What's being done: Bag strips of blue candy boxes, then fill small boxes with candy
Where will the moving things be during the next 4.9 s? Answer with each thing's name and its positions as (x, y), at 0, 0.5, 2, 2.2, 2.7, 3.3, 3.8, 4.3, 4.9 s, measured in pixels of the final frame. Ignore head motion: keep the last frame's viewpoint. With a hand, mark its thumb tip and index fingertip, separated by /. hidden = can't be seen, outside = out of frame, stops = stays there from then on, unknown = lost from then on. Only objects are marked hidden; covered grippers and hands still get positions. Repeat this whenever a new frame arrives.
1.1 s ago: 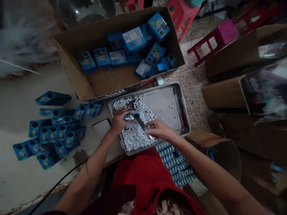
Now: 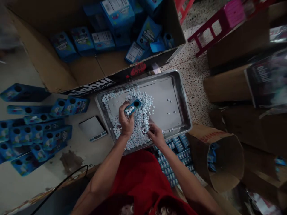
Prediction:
small blue candy box: (133, 107) (127, 109) (133, 105) (130, 104) (125, 108) (128, 113) (120, 117) (113, 127) (116, 125)
narrow metal scoop: (147, 123) (146, 119) (145, 121) (143, 122) (143, 121) (142, 126) (151, 112) (154, 114) (154, 114)
left hand: (134, 110)/(129, 105) (123, 112)/(126, 105) (134, 109)/(126, 105) (134, 107)/(125, 103) (125, 112)/(122, 105) (126, 116)/(126, 110) (121, 122)/(117, 115) (115, 132)/(109, 125) (117, 130)/(113, 123)

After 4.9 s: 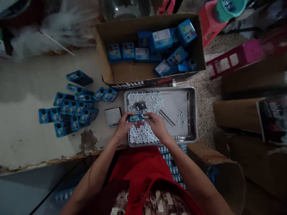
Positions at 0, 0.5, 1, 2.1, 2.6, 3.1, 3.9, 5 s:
small blue candy box: (137, 118) hidden hidden (89, 124) stops
small blue candy box: hidden hidden hidden hidden (149, 120) (143, 105) (144, 108) (148, 108)
narrow metal scoop: (167, 118) (167, 118) (163, 119) (161, 115) (158, 126) (157, 123) (157, 116) (156, 123)
right hand: (147, 119)/(145, 116) (175, 123)/(173, 118) (170, 128)/(167, 122) (168, 126)/(167, 124) (157, 132)/(156, 131) unknown

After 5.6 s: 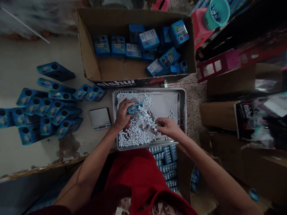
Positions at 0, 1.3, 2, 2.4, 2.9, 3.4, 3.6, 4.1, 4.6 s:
small blue candy box: (135, 109) (140, 108) (136, 108) (136, 112) (132, 115) (128, 111) (124, 115) (126, 121) (126, 126)
narrow metal scoop: (150, 120) (146, 125) (153, 122) (152, 122) (160, 124) (161, 119) (157, 114) (158, 117) (155, 113)
left hand: (131, 111)/(135, 105) (142, 112)/(135, 106) (137, 111)/(137, 104) (133, 114)/(136, 108) (130, 118)/(131, 112) (130, 114)/(127, 107) (126, 119)/(121, 111) (128, 125)/(125, 118) (128, 131)/(124, 124)
right hand: (158, 129)/(155, 128) (148, 128)/(146, 127) (161, 130)/(156, 129) (161, 128)/(156, 128) (168, 132)/(165, 131) (162, 126)/(162, 124) (157, 120)/(157, 117) (145, 122)/(142, 120) (152, 122)/(150, 120)

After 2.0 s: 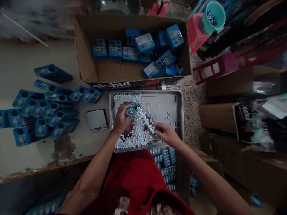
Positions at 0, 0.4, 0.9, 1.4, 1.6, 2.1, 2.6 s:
small blue candy box: (132, 110) (132, 114) (128, 117) (124, 113) (119, 116) (122, 123) (122, 128)
narrow metal scoop: (148, 124) (146, 124) (155, 126) (157, 120) (154, 115) (155, 118) (152, 114)
left hand: (133, 112)/(133, 106) (129, 116)/(132, 110) (126, 120)/(127, 114) (126, 116)/(123, 109) (121, 120)/(117, 113) (123, 127)/(121, 119) (124, 133)/(119, 125)
right hand: (156, 132)/(152, 130) (156, 130)/(152, 130) (164, 134)/(161, 133) (159, 128)/(159, 126) (154, 122)/(154, 119) (141, 124)/(138, 122) (148, 124)/(146, 122)

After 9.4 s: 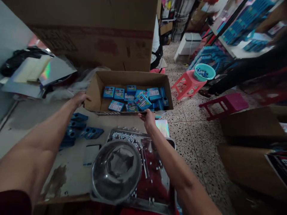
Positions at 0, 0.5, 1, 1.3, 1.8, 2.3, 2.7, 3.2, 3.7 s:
right hand: (144, 110)/(144, 110) (142, 132)/(140, 126) (130, 130)/(128, 126) (126, 129)/(126, 127) (126, 128)/(127, 124) (124, 134)/(124, 131) (128, 131)/(123, 123) (127, 122)/(128, 123) (126, 125)/(124, 123)

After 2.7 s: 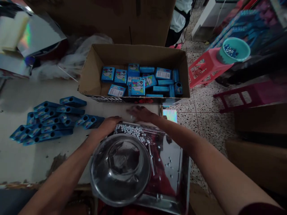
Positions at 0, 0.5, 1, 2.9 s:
left hand: (119, 124)/(123, 122) (117, 125)/(118, 125) (121, 123)/(123, 120) (123, 129)/(126, 127)
right hand: (134, 121)/(128, 111) (133, 111)/(134, 111) (132, 114)/(130, 111) (180, 159)/(180, 158)

